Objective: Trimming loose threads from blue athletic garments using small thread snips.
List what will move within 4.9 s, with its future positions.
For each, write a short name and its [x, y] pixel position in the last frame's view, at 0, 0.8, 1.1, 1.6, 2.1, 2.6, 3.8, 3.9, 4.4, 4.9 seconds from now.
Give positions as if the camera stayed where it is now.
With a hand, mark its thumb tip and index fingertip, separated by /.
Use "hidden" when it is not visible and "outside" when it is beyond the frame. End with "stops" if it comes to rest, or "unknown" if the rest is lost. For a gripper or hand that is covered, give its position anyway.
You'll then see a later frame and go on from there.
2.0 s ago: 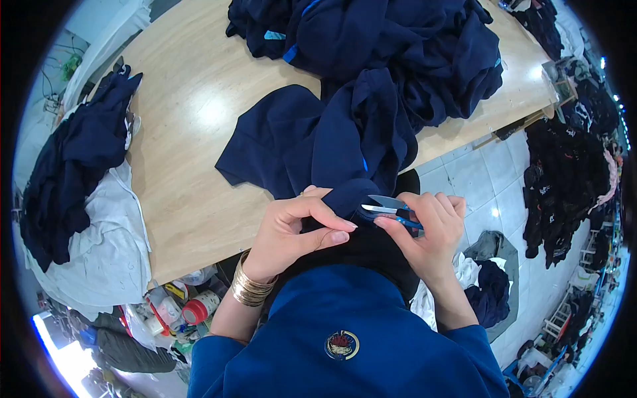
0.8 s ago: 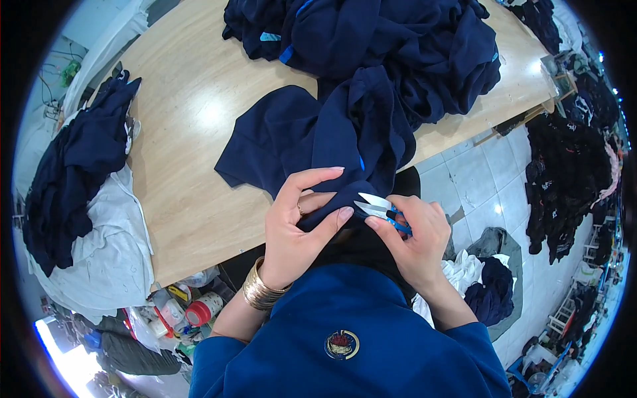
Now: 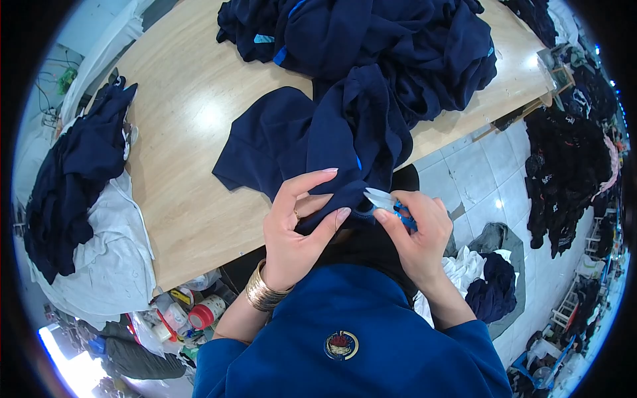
blue-handled thread snips: [394, 207] [378, 208] [378, 210] [381, 208] [410, 177] [416, 177] [392, 127] [342, 155] [349, 160] [279, 162]
navy athletic garment with blue trim: [326, 144] [324, 147] [325, 147] [325, 149] [314, 158] [319, 157] [281, 174] [278, 174] [300, 163] [296, 158]
left hand: [343, 214]/[328, 175] [330, 216]/[314, 163] [331, 216]/[317, 162] [310, 215]/[307, 163] [287, 207]/[291, 198] [244, 236]/[243, 214] [264, 258]/[276, 243] [292, 247]/[303, 230] [221, 174]/[222, 171] [210, 148]/[216, 144]
right hand: [374, 213]/[393, 201] [365, 219]/[383, 196] [365, 219]/[383, 199] [362, 227]/[359, 208] [384, 202]/[380, 192] [389, 187]/[386, 183] [356, 140]/[360, 123] [322, 164]/[322, 147] [334, 155]/[340, 148] [259, 169]/[264, 146]

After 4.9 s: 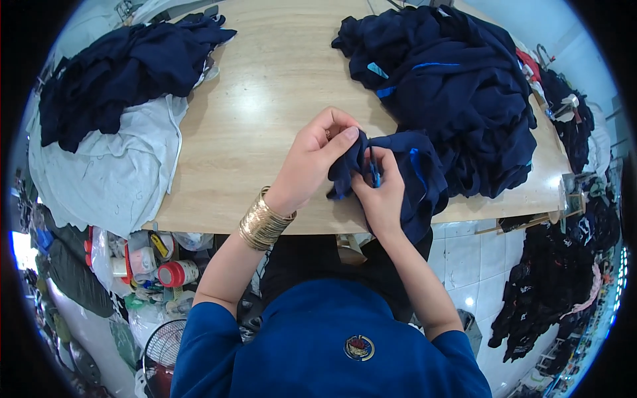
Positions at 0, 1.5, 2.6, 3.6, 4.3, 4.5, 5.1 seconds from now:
blue-handled thread snips: [374, 171] [463, 180] [483, 220] [422, 249] [433, 240] [429, 226] [424, 232]
navy athletic garment with blue trim: [400, 174] [414, 186] [412, 199] [415, 189] [412, 190] [416, 188] [417, 188]
left hand: [350, 128]/[353, 128] [352, 210]/[351, 222] [367, 220]/[384, 207] [377, 213]/[365, 232] [383, 221]/[371, 231] [387, 220]/[389, 213] [387, 222]/[390, 213]
right hand: [354, 168]/[369, 152] [453, 182]/[445, 177] [485, 207]/[480, 213] [403, 232]/[407, 221] [406, 232]/[417, 216] [412, 232]/[428, 217] [411, 235]/[427, 227]

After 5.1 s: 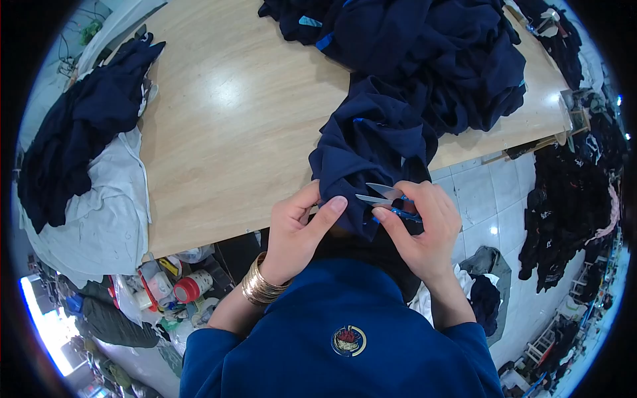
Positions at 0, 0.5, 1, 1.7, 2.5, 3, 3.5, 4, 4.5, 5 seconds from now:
blue-handled thread snips: [394, 202] [393, 201] [412, 210] [405, 198] [397, 210] [403, 208] [399, 209] [393, 207] [392, 205] [386, 209]
left hand: [340, 203]/[347, 188] [344, 201]/[348, 192] [344, 201]/[350, 188] [341, 201]/[344, 195] [347, 195]/[352, 203] [349, 197]/[351, 207] [345, 197]/[354, 194] [348, 201]/[346, 214] [343, 199]/[354, 199] [342, 195]/[348, 206]
right hand: [379, 208]/[397, 195] [378, 209]/[395, 193] [376, 214]/[387, 190] [394, 201]/[403, 190] [378, 218]/[399, 201] [383, 214]/[401, 200] [381, 216]/[395, 205] [379, 211]/[391, 202] [372, 215]/[393, 193] [370, 216]/[390, 197]

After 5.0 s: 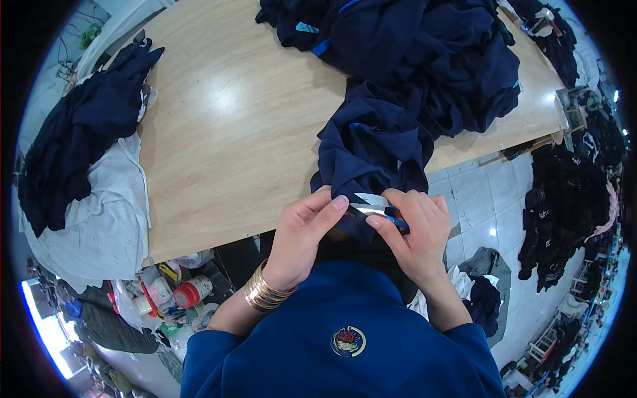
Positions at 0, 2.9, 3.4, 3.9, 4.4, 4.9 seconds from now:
blue-handled thread snips: [384, 211] hidden hidden hidden hidden [367, 192]
navy athletic garment with blue trim: [371, 151] [347, 171] stops
left hand: [340, 198]/[347, 209] [273, 191]/[276, 180] [297, 207]/[312, 190] [301, 195]/[308, 188] [301, 188]/[302, 184] [291, 141]/[284, 158]

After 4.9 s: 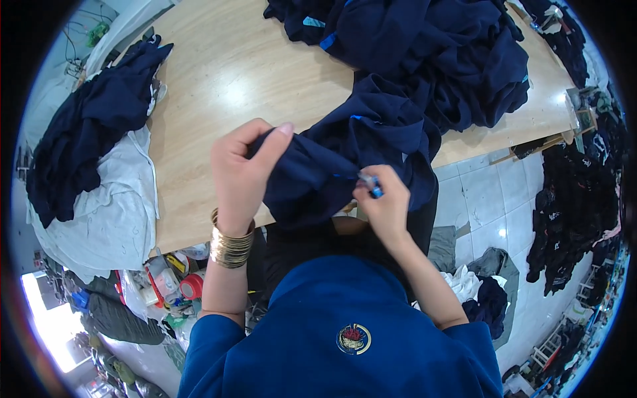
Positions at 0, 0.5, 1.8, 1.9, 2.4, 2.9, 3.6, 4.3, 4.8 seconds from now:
blue-handled thread snips: [372, 185] [389, 186] [437, 169] [439, 172] [435, 169] [436, 169] [413, 172] [425, 189] [455, 191]
navy athletic garment with blue trim: [353, 159] [368, 150] [367, 153] [367, 156] [362, 155] [348, 156] [347, 152] [349, 157] [346, 163]
left hand: [293, 131]/[287, 149] [308, 135]/[315, 149] [255, 105]/[272, 103] [251, 109]/[268, 108] [244, 119]/[243, 136] [215, 150]/[212, 152] [324, 165]/[326, 167] [302, 203]/[300, 191] [328, 195]/[344, 191]
right hand: [358, 189]/[366, 174] [360, 182]/[375, 158] [413, 176]/[409, 175] [414, 183]/[410, 179] [409, 178]/[399, 177] [411, 170]/[406, 168] [378, 182]/[383, 181] [406, 188]/[414, 185] [428, 189]/[430, 192]

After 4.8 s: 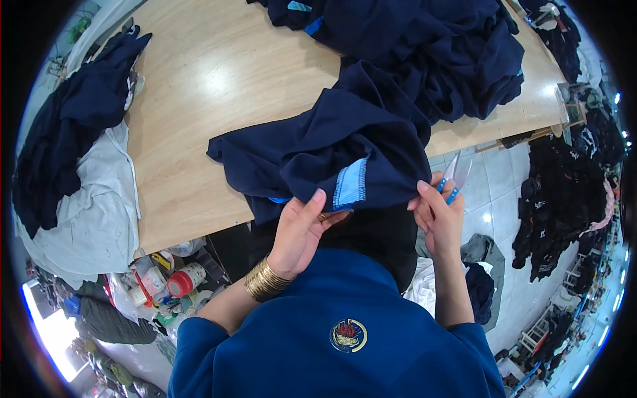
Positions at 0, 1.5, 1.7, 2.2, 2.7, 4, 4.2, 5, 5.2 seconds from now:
blue-handled thread snips: [449, 185] [388, 150] [422, 127] [413, 108] [383, 140] [389, 123] [363, 125] [337, 120] [329, 114]
navy athletic garment with blue trim: [333, 154] [341, 151] [346, 152] [323, 149] [314, 157] [315, 157] [305, 156] [291, 151] [282, 147]
left hand: [316, 190]/[332, 184] [322, 155]/[325, 133] [311, 120]/[317, 117] [269, 110]/[280, 115] [334, 182]/[333, 180] [251, 155]/[258, 157] [212, 177]/[211, 178] [231, 202]/[223, 201] [232, 202]/[223, 203]
right hand: [421, 182]/[422, 185] [384, 152]/[392, 142] [398, 128]/[399, 137] [390, 107]/[394, 121] [357, 156]/[366, 161] [378, 122]/[380, 119] [365, 129]/[362, 118] [340, 120]/[335, 111] [332, 114]/[326, 104]

